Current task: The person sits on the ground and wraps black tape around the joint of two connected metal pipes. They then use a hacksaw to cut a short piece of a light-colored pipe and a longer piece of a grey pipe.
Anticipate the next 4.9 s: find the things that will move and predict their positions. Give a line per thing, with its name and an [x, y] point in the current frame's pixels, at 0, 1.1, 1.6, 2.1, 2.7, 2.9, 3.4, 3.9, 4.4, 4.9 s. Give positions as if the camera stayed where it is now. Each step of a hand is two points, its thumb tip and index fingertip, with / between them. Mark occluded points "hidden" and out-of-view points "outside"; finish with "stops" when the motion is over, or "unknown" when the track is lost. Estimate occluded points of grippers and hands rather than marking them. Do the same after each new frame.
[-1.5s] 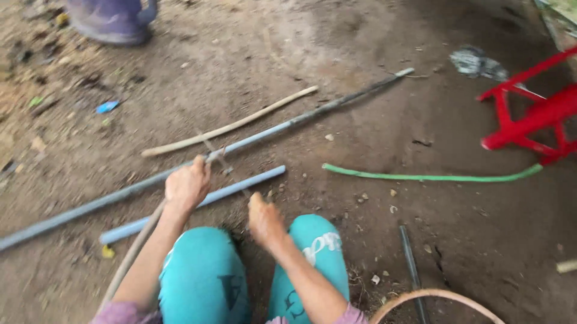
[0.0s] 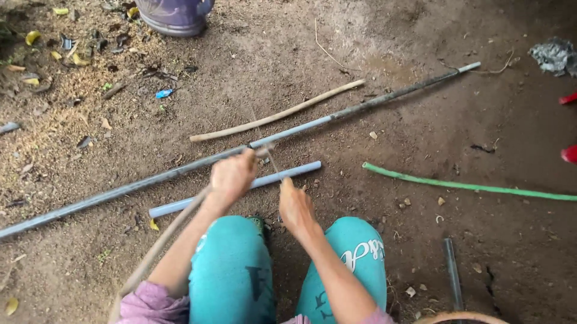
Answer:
long bent beige hose: [167, 234] [181, 222] [174, 223] [167, 239] [165, 237] [173, 234] [160, 235] [167, 234] [168, 234] [173, 228]
hacksaw blade: [274, 165] [261, 146] [260, 161] [265, 155] [264, 163] [264, 152] [264, 166] [263, 163] [263, 152] [258, 162]
left hand: [255, 161]/[249, 163] [253, 159]/[245, 163] [239, 154]/[232, 157] [253, 164]/[246, 166] [244, 160]/[238, 162] [250, 161]/[244, 163] [246, 163]/[238, 165] [245, 158]/[240, 165] [250, 165]/[243, 167] [237, 157]/[231, 159]
right hand: [285, 186]/[282, 193] [284, 183]/[279, 189] [285, 198]/[281, 207] [283, 191]/[282, 199] [288, 200]/[285, 208] [284, 189]/[279, 196] [283, 195]/[281, 202] [283, 191]/[280, 196] [282, 189]/[280, 196] [284, 200]/[282, 205]

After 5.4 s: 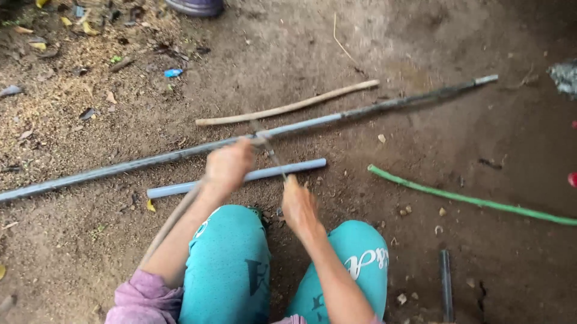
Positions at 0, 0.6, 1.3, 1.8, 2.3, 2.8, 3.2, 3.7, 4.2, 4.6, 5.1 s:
long bent beige hose: [175, 215] [180, 217] [192, 224] [188, 226] [195, 217] [195, 214] [189, 221] [186, 225] [182, 228] [182, 228] [185, 231]
hacksaw blade: [271, 153] [277, 159] [287, 155] [287, 167] [287, 162] [284, 170] [280, 162] [277, 170] [273, 168] [273, 171] [273, 165]
left hand: [250, 153]/[245, 156] [259, 159]/[252, 160] [273, 164]/[265, 165] [269, 168]/[263, 169] [273, 173]/[266, 174] [266, 167]/[256, 169] [264, 170]/[254, 173] [260, 166]/[251, 169] [256, 165]/[247, 169] [255, 166]/[247, 170] [257, 167]/[249, 175]
right hand: [292, 182]/[286, 188] [292, 192]/[291, 199] [296, 196]/[295, 201] [300, 208]/[300, 213] [298, 205]/[296, 208] [292, 204]/[291, 208] [294, 204]/[293, 207] [295, 212]/[293, 220] [292, 212]/[289, 220] [287, 216]/[288, 221] [289, 203]/[286, 208]

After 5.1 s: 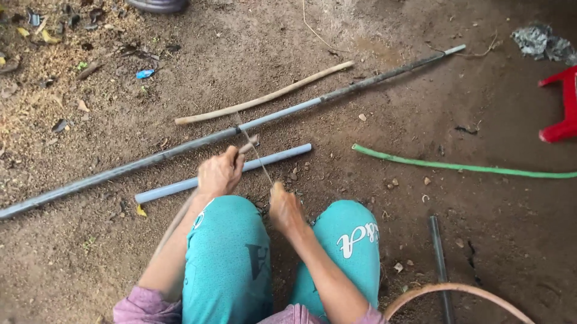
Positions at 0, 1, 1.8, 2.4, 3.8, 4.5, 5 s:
long bent beige hose: [174, 224] [139, 208] [123, 93] [174, 153] [169, 133] [173, 128] [168, 132]
hacksaw blade: [256, 153] [267, 144] [314, 118] [301, 136] [301, 115] [300, 104] [298, 111]
left hand: [240, 155]/[233, 164] [250, 149]/[239, 154] [256, 128]/[250, 121] [266, 132]/[251, 138] [287, 140]/[280, 139] [289, 143]/[283, 143] [282, 137]/[278, 136]
right hand: [275, 188]/[272, 194] [278, 186]/[277, 193] [307, 176]/[295, 178] [315, 191]/[312, 185] [310, 157]/[306, 163] [308, 148]/[304, 155] [305, 155]/[303, 162]

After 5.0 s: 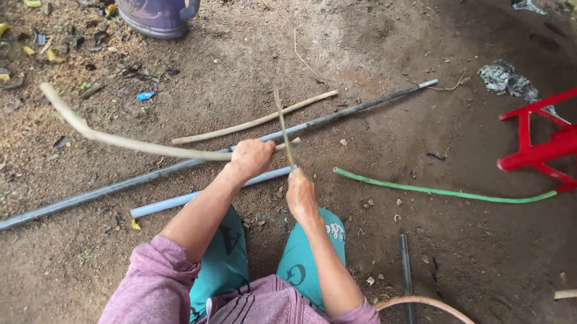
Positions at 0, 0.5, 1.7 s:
long bent beige hose: [158, 149] [170, 141] [196, 184]
hacksaw blade: [285, 131] [287, 120] [302, 128]
left hand: [270, 155]/[265, 154] [277, 159]/[272, 159] [281, 155]/[275, 152]
right hand: [291, 173]/[289, 180] [297, 160]/[290, 166] [302, 175]/[298, 181]

